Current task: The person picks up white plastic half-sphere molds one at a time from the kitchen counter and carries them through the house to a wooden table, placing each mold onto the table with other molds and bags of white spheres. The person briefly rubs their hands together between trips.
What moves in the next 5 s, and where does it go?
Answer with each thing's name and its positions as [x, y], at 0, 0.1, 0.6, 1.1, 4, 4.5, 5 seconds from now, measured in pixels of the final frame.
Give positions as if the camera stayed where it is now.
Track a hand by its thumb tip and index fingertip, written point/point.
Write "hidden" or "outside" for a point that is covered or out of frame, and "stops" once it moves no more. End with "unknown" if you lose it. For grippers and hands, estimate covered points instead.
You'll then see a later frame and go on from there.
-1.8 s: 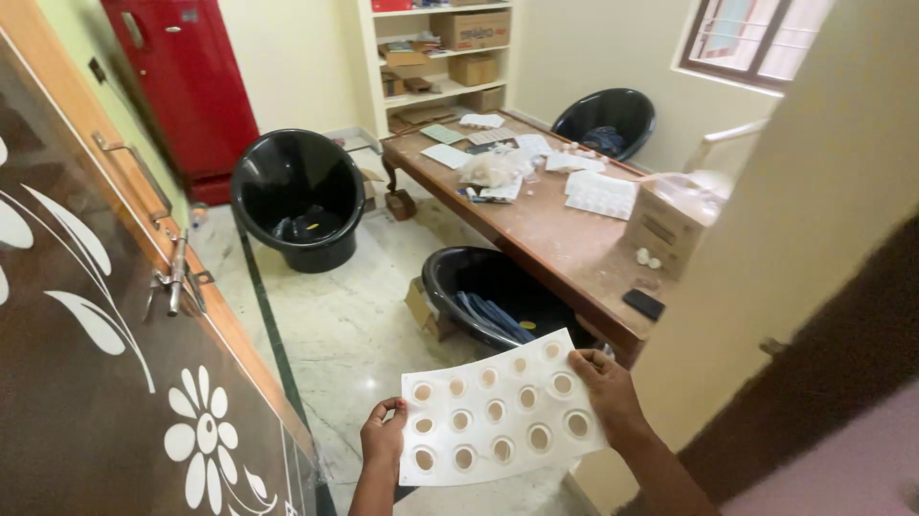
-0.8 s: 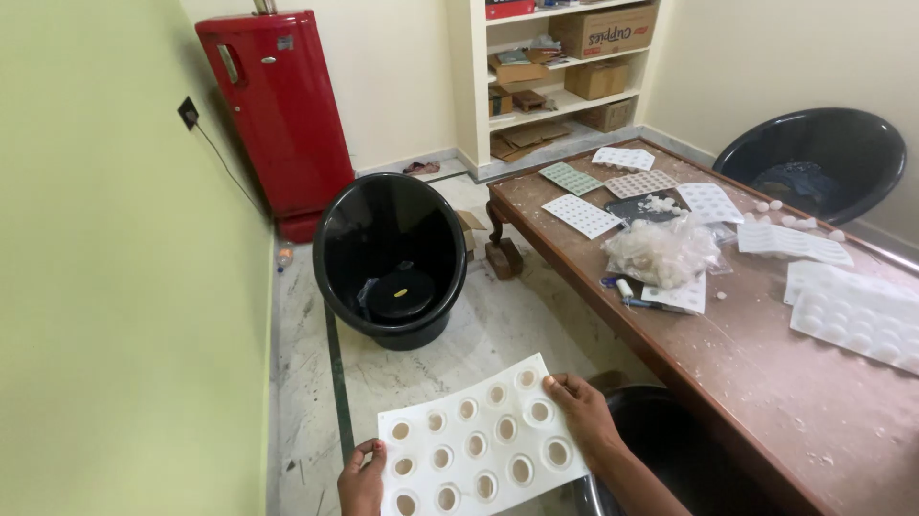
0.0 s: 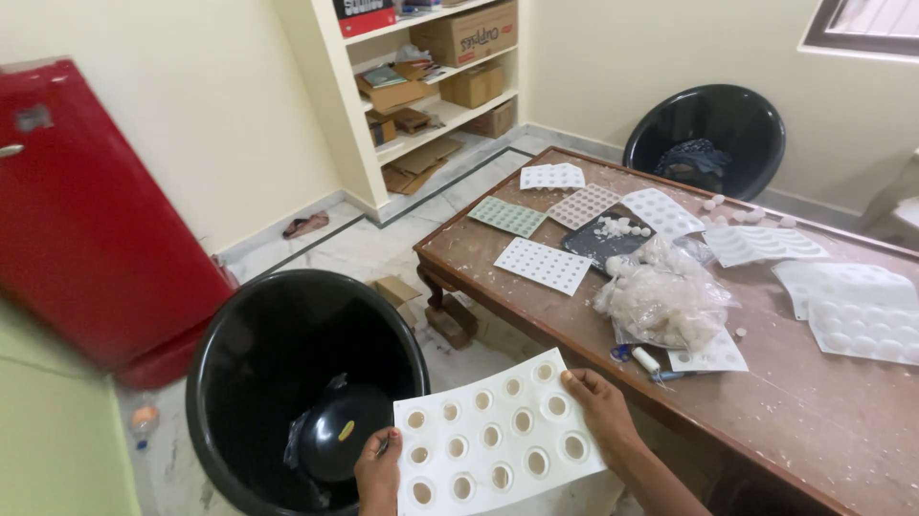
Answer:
white silicone mold with brown-filled cavities: [491, 436] [491, 408] [491, 306] [484, 257] [472, 246] [472, 246] hidden
left hand: [397, 431]/[401, 433] [403, 399]/[407, 401] [427, 288]/[429, 292] [442, 232]/[443, 236] unknown
right hand: [566, 376]/[558, 384] [560, 350]/[553, 358] [541, 255]/[535, 260] [525, 230]/[523, 235] [578, 319]/[585, 323] [618, 407]/[623, 414] outside

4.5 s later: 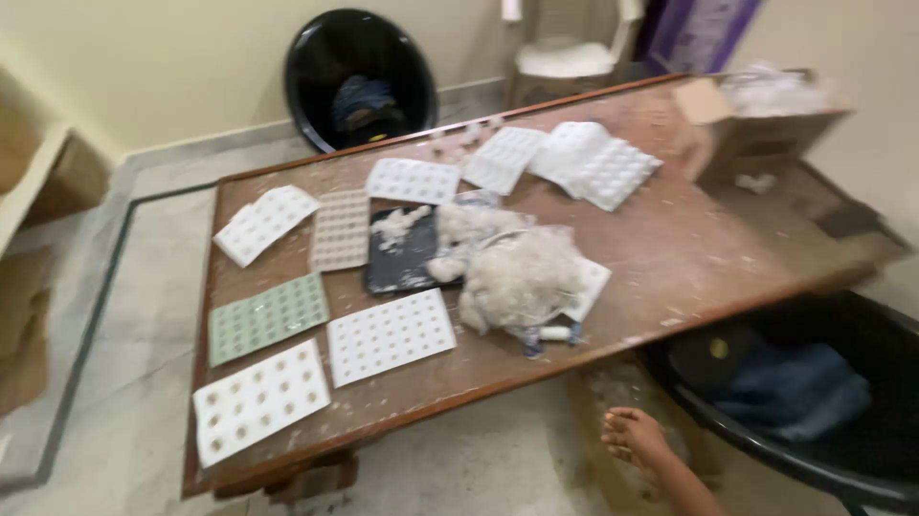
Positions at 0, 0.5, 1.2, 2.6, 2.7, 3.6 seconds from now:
right hand: [613, 417]/[614, 414] outside outside outside outside unknown

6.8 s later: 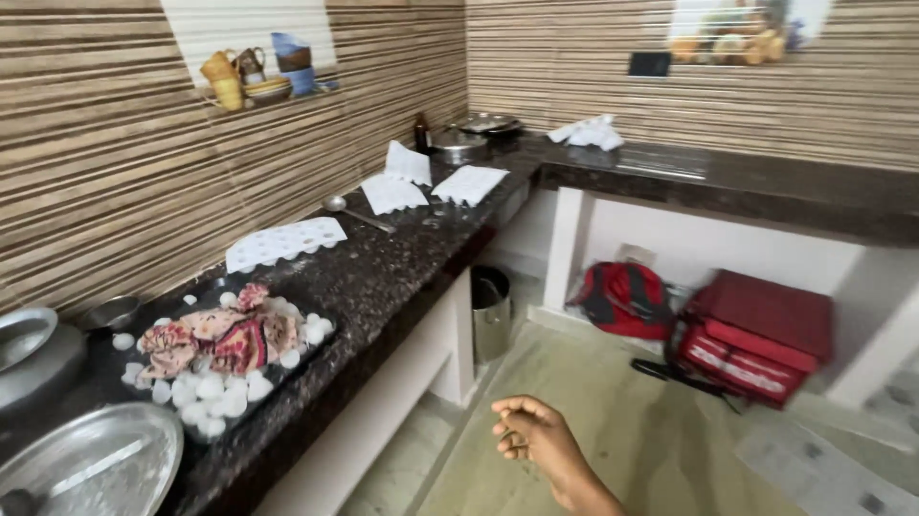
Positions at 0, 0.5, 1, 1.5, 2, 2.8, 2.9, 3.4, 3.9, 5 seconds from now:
white silicone mold with two brown cavities: [286, 242] [286, 242] [286, 242] [286, 242] [286, 242] [292, 249] [296, 247] [309, 252] [310, 258] [300, 249]
steel ladle: [359, 216] [359, 216] [359, 216] [358, 207] [365, 197] stops
right hand: [510, 412]/[497, 410] [444, 266]/[438, 267] [369, 229]/[367, 228] [372, 236]/[369, 229] [343, 240]/[342, 243] [335, 246]/[332, 249] [339, 247]/[336, 248] [352, 242]/[349, 240] [355, 237]/[353, 237] [350, 225]/[347, 232]

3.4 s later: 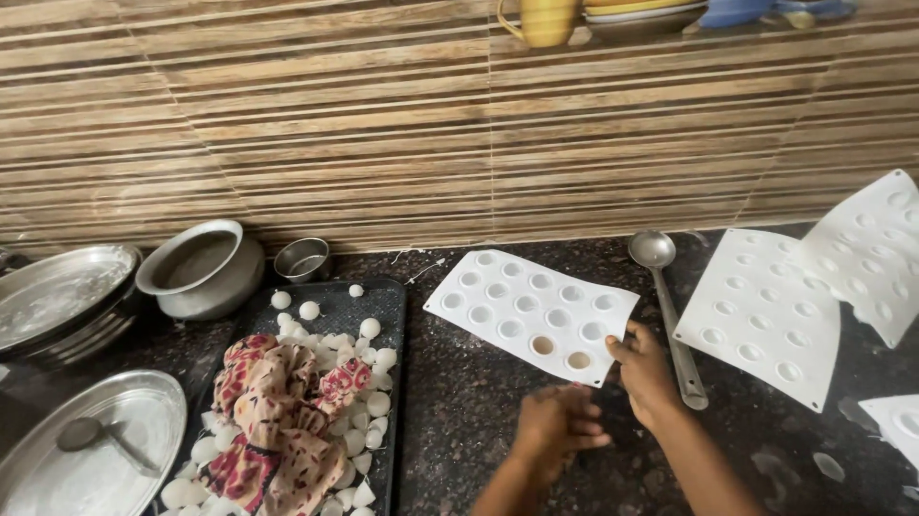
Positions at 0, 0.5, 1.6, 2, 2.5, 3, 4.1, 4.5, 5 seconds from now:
white silicone mold with two brown cavities: [530, 312] [532, 313] [516, 305] [457, 328] [255, 474] outside hidden hidden hidden
left hand: [576, 393]/[587, 395] [462, 257]/[447, 257] [435, 249]/[428, 255] [345, 284]/[346, 296] outside/[65, 508] outside unknown
right hand: [606, 338]/[611, 323] [611, 340]/[617, 330] [618, 320]/[609, 321] [571, 321]/[562, 320] [387, 410]/[381, 412] outside outside outside unknown

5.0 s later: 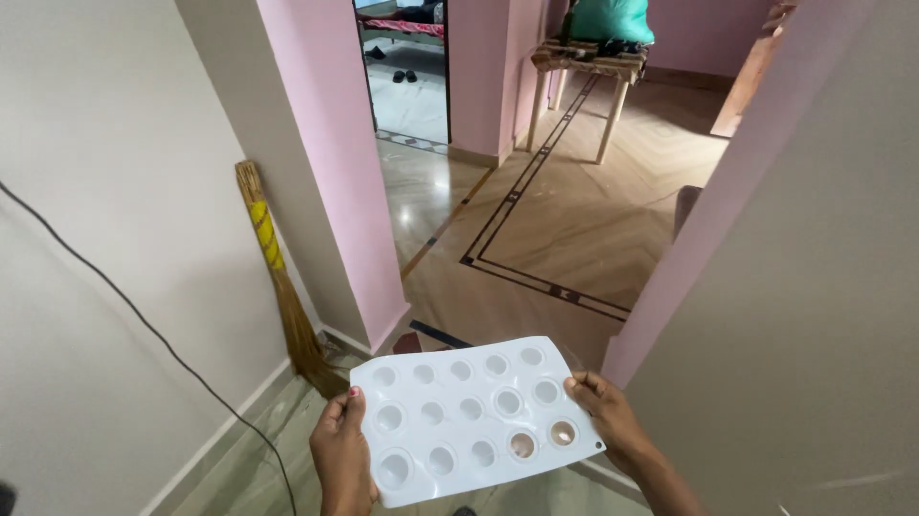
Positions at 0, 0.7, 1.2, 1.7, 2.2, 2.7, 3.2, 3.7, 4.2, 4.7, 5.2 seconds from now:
white silicone mold with two brown cavities: [471, 411] [458, 215] [443, 150] [390, 115] [300, 112] [212, 106] [122, 126] [36, 158] outside outside outside
left hand: [355, 391]/[369, 394] [392, 201]/[397, 209] [392, 139]/[395, 146] [346, 114]/[350, 120] [265, 117]/[268, 123] [171, 108]/[177, 115] [89, 134]/[94, 141] [25, 172]/[27, 181] outside outside outside
right hand: [570, 382]/[561, 387] [515, 199]/[511, 208] [485, 136]/[482, 143] [426, 99]/[425, 107] [314, 92]/[314, 99] [226, 87]/[225, 94] [129, 107]/[131, 115] [10, 136]/[16, 145] outside outside outside

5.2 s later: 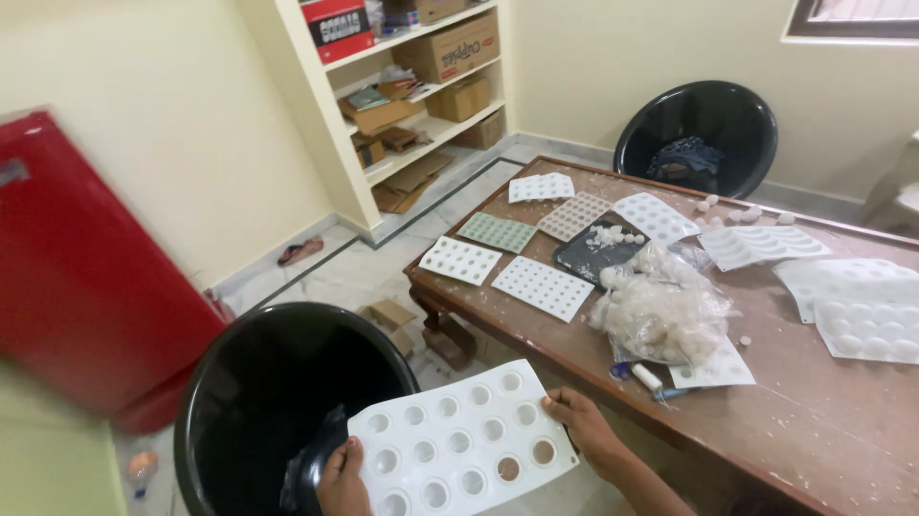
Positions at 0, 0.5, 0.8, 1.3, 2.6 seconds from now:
white silicone mold with two brown cavities: [458, 443] [505, 306] [543, 262] [570, 240] [574, 256]
left hand: [352, 435]/[362, 437] [439, 281]/[445, 288] [486, 242]/[491, 250] [526, 218]/[529, 227] [552, 252]/[548, 247]
right hand: [541, 396]/[536, 404] [576, 298]/[570, 304] [607, 256]/[602, 264] [623, 242]/[619, 249] [610, 283]/[612, 289]

